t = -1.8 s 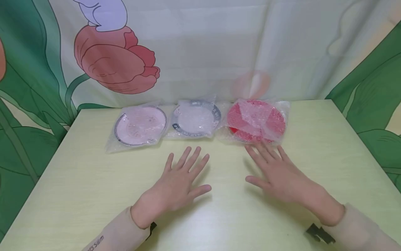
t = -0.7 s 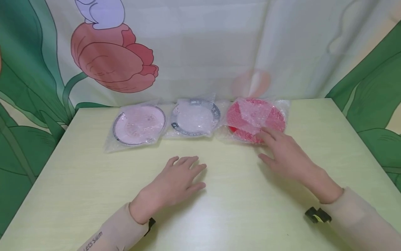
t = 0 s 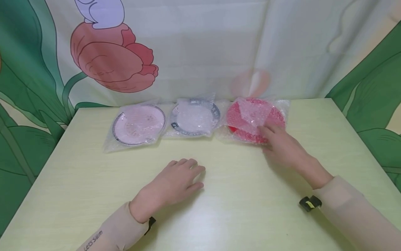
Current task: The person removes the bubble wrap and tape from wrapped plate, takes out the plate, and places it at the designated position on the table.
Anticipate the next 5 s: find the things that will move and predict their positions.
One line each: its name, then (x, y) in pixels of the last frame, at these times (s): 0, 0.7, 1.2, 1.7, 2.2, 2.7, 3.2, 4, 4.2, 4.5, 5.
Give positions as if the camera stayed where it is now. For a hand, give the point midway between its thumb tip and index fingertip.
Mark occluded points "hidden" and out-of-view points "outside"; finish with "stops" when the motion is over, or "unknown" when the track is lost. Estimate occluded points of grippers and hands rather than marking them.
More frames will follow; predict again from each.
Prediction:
red plate: (255, 121) (257, 126) (259, 135) (255, 144) (247, 155) (240, 163) (231, 171) (228, 171) stops
clear bubble wrap sheet: (254, 120) (256, 125) (257, 134) (254, 144) (246, 154) (239, 162) (231, 168) (229, 169) stops
left hand: (199, 171) (199, 171) (203, 167) (206, 163) (209, 162) (213, 163) (214, 168) (215, 171) (216, 172) (215, 179) (221, 191)
right hand: (250, 136) (254, 145) (257, 156) (255, 166) (250, 176) (242, 184) (234, 191) (234, 182) stops

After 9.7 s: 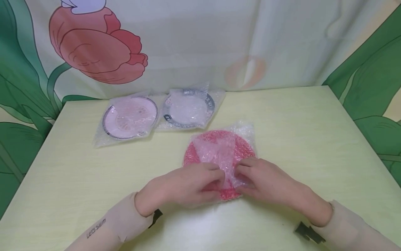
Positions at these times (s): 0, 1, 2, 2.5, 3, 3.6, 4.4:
left hand: (213, 184) (207, 165) (207, 153) (210, 153) (213, 159) stops
right hand: (227, 175) (227, 176) (226, 176) (233, 158) (234, 143) (232, 145) (228, 141)

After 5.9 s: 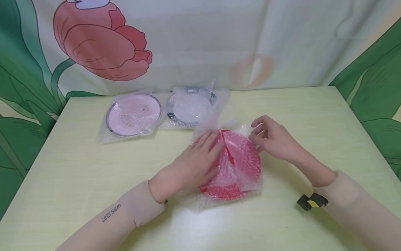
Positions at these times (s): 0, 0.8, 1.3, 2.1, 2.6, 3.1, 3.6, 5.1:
left hand: (214, 151) (210, 146) (207, 144) (203, 144) (204, 145) (204, 146) (215, 159) (181, 144)
right hand: (240, 133) (233, 163) (232, 167) (234, 169) stops

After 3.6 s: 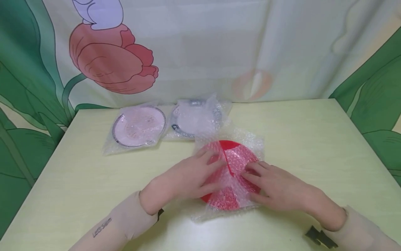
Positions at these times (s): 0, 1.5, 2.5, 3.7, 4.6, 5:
clear bubble wrap sheet: (225, 172) (223, 178) stops
left hand: (218, 169) (184, 153) (180, 160) (182, 162) (208, 176) (208, 179)

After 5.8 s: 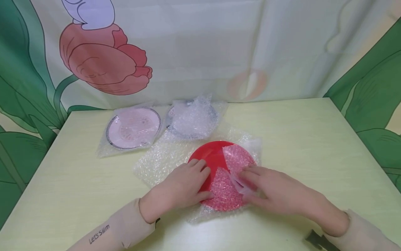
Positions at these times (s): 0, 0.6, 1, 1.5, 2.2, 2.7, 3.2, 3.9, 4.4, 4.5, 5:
clear bubble wrap sheet: (219, 181) (220, 181) (219, 181) (220, 183) (221, 186) (220, 193) (221, 198) (221, 196) (221, 198) (221, 198) (222, 202)
right hand: (230, 180) (230, 180) (233, 180) (241, 184) (248, 179) (255, 188) (253, 191) (245, 189) (247, 196) stops

